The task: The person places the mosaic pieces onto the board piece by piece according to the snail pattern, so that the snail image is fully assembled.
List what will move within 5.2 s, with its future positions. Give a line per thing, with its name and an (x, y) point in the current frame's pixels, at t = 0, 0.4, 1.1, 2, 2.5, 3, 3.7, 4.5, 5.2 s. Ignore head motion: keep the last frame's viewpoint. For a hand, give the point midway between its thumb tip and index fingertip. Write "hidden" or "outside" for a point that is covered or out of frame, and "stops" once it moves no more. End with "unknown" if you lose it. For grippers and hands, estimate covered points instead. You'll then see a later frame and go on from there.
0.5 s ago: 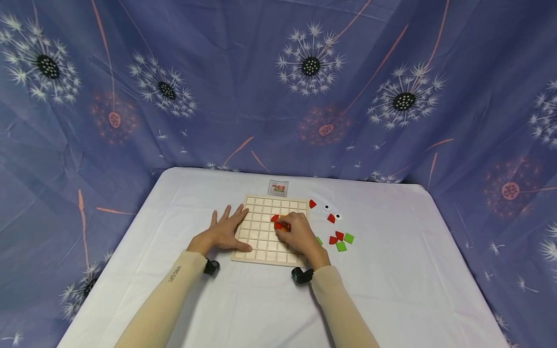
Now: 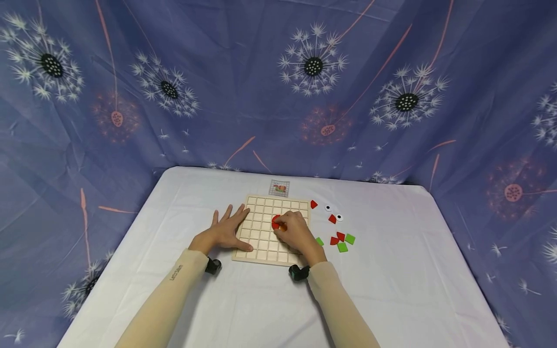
right hand: (273, 229) (274, 228) (275, 228) (294, 228) (318, 233) (347, 239) (343, 237) (339, 239) (335, 240)

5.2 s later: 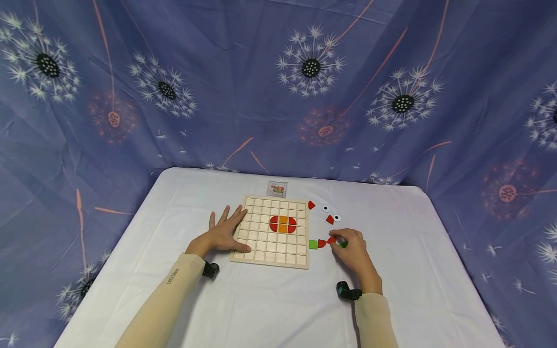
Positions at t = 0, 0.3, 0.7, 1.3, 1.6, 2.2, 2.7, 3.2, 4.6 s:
red quarter-circle mosaic piece: (332, 240) (331, 240) (327, 235) (310, 232) (301, 233) (293, 235) stops
right hand: (332, 241) (332, 243) (327, 238) (307, 235) (299, 237) (290, 240) stops

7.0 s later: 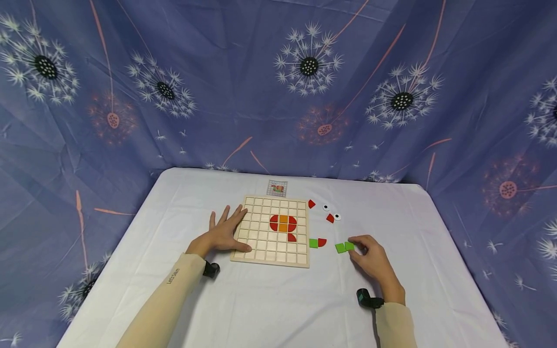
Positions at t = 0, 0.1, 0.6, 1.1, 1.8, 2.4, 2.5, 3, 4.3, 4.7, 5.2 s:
green square mosaic piece: (349, 246) (349, 246) (346, 243) (325, 239) (301, 236) (285, 236) stops
right hand: (352, 249) (351, 249) (348, 247) (325, 244) (299, 240) (283, 239) (282, 239) (280, 240) (291, 239) (310, 239) (332, 241)

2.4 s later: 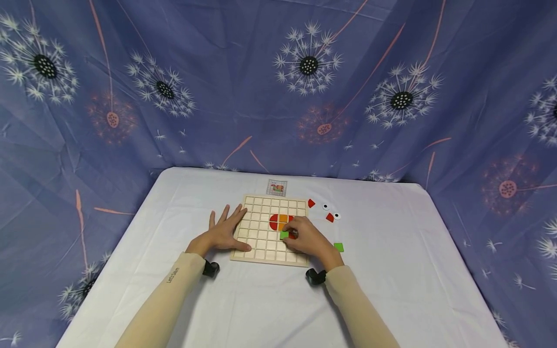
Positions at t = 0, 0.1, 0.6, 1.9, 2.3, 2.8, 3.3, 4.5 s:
green square mosaic piece: (339, 247) (339, 247) (339, 247) (339, 247) (339, 247) (339, 247) (339, 247) (324, 238)
right hand: (283, 239) (282, 239) (280, 239) (291, 238) (310, 238) (331, 240) (339, 246) (322, 242)

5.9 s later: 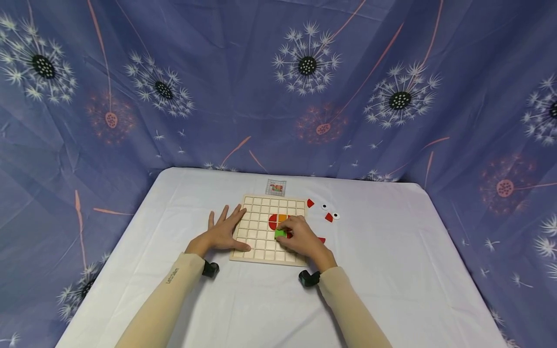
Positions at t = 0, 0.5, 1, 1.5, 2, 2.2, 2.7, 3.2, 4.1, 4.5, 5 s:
red quarter-circle mosaic piece: (329, 217) (329, 217) (329, 217) (329, 217) (329, 217) (329, 217) (329, 217) (329, 223) (328, 231) stops
right hand: (277, 237) (271, 237) (268, 237) (269, 237) (272, 235) (279, 235) (306, 228) (323, 226) (326, 230) (326, 234) (331, 235)

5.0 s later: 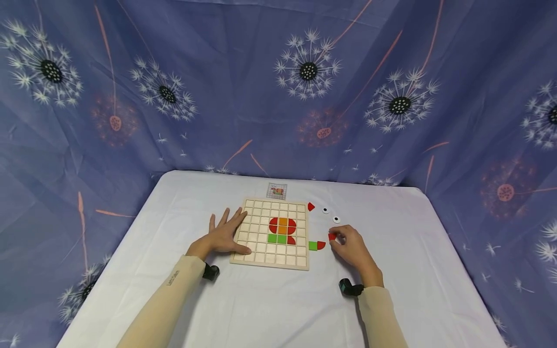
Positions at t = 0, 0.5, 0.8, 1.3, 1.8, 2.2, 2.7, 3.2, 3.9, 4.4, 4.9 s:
red quarter-circle mosaic piece: (332, 237) (330, 239) (329, 239) (329, 238) (319, 235) (309, 231) (291, 232) (275, 234) (263, 237) stops
right hand: (331, 238) (330, 242) (329, 244) (331, 243) (321, 238) (309, 235) (291, 235) (274, 239) (262, 240) stops

